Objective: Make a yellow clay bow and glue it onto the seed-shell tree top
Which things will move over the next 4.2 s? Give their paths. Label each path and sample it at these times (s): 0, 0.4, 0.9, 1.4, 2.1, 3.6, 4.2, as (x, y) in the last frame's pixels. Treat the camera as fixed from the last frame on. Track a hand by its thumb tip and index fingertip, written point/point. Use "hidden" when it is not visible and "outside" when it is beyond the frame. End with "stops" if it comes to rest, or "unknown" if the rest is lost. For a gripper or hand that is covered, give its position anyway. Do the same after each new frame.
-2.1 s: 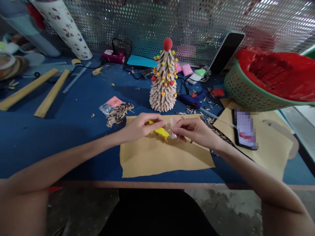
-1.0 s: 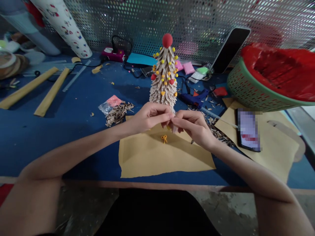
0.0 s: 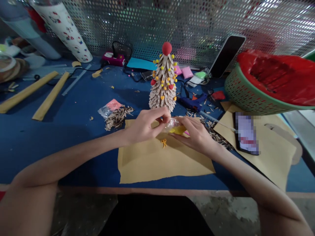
small clear plastic bag of yellow clay: (175, 127) (177, 127) (177, 126) (177, 128) (177, 127) (201, 106) (185, 126)
left hand: (166, 121)/(166, 126) (170, 129)/(171, 129) (171, 128)/(170, 128) (172, 129)/(168, 129) (173, 128)/(171, 129) (167, 134)/(170, 133) (158, 136)/(158, 137)
right hand: (171, 133)/(171, 122) (173, 131)/(174, 125) (173, 132)/(175, 126) (176, 132)/(176, 125) (171, 132)/(175, 123) (191, 113)/(194, 98) (186, 118)/(188, 119)

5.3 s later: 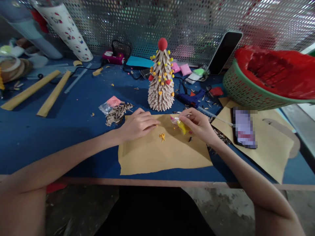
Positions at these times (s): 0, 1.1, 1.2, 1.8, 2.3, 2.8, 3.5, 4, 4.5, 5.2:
small clear plastic bag of yellow clay: (181, 125) (174, 129) (176, 126) (180, 121) (177, 124) (175, 122) (177, 127) (177, 134) (175, 131) (174, 130)
left hand: (157, 124)/(160, 124) (173, 123)/(171, 125) (172, 120)/(170, 123) (175, 124)/(169, 127) (173, 125)/(169, 128) (170, 129)/(173, 133) (173, 131)/(173, 127) (172, 136)/(173, 139) (172, 119)/(172, 113) (170, 125)/(175, 124)
right hand: (180, 118)/(180, 118) (175, 124)/(175, 123) (175, 125)/(175, 123) (183, 123)/(186, 125) (178, 129)/(180, 135) (174, 134)/(181, 111) (177, 129)/(175, 115) (177, 136)/(170, 126) (176, 133)/(173, 122) (175, 134)/(173, 119)

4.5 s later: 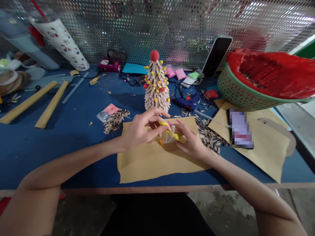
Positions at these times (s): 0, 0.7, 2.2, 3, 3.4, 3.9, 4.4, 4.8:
small clear plastic bag of yellow clay: (172, 136) (172, 135) (174, 140) stops
small lump of yellow clay: (163, 123) (164, 129) hidden (140, 149) (139, 148) (138, 147) hidden hidden
left hand: (168, 126)/(168, 119) (167, 131)/(172, 130) (149, 140)/(154, 139) (147, 150)/(145, 147) (142, 152)/(140, 153) (139, 146)/(140, 148) (164, 141)/(167, 142) (169, 144)/(171, 139)
right hand: (173, 138)/(170, 127) (173, 138)/(169, 125) (172, 141)/(169, 131) (170, 143)/(167, 132) (169, 143)/(167, 132) (168, 144)/(166, 133) (170, 144)/(167, 133) (170, 143)/(167, 130)

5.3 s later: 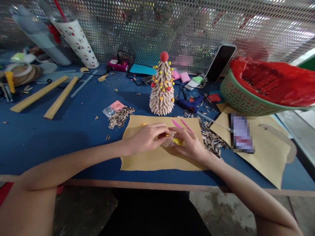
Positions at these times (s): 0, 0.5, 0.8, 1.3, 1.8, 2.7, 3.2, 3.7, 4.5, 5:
small clear plastic bag of yellow clay: (173, 140) (185, 132) (179, 135) (175, 137) (172, 138) (178, 133) (174, 139) (175, 141) (169, 135) (168, 139)
left hand: (169, 137)/(171, 139) (158, 139)/(155, 141) (144, 135)/(148, 134) (141, 150)/(145, 144) (156, 141)/(159, 139) (174, 127)/(173, 127) (172, 133)/(168, 137) (172, 135)/(170, 139) (169, 130)/(167, 133) (170, 131)/(168, 136)
right hand: (170, 143)/(168, 129) (178, 132)/(178, 123) (175, 135)/(174, 125) (172, 139)/(171, 128) (171, 140)/(170, 123) (176, 133)/(176, 126) (176, 131)/(176, 134) (175, 134)/(175, 137) (177, 131)/(177, 133) (174, 135)/(175, 137)

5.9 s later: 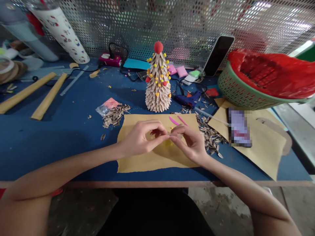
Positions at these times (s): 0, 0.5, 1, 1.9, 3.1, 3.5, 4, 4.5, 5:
small clear plastic bag of yellow clay: (169, 141) (169, 141) (172, 143) (205, 76) (197, 87) stops
left hand: (169, 136)/(166, 139) (168, 136)/(166, 139) (166, 140)/(164, 142) (151, 127)/(152, 126) (158, 127)/(155, 125) (155, 123)/(156, 123) (158, 124)/(158, 123) (162, 132)/(158, 129) (162, 137)/(164, 135)
right hand: (171, 138)/(171, 139) (171, 137)/(171, 139) (175, 140)/(173, 143) (205, 82)/(205, 76) (180, 125)/(174, 123) (179, 125)/(174, 124) (177, 127)/(171, 125) (175, 129)/(168, 128) (170, 134)/(166, 134)

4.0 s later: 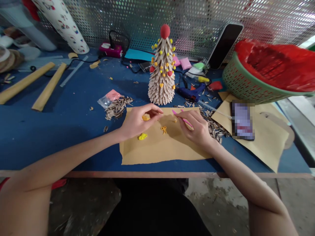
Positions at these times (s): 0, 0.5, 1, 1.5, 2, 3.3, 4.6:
tiny bit of orange-yellow clay: (162, 114) (164, 116) (166, 119) (168, 121) (165, 116) hidden hidden
left hand: (162, 116)/(162, 114) (166, 124)/(162, 121) (167, 128)/(168, 126) (168, 122)/(167, 120) (166, 117)/(166, 116) (165, 122)/(168, 113) (167, 126)/(168, 115)
right hand: (181, 119)/(175, 118) (179, 122)/(172, 120) (174, 126)/(170, 125) (172, 128)/(169, 123) (164, 125)/(164, 122) (163, 123)/(161, 121) (165, 125)/(162, 123)

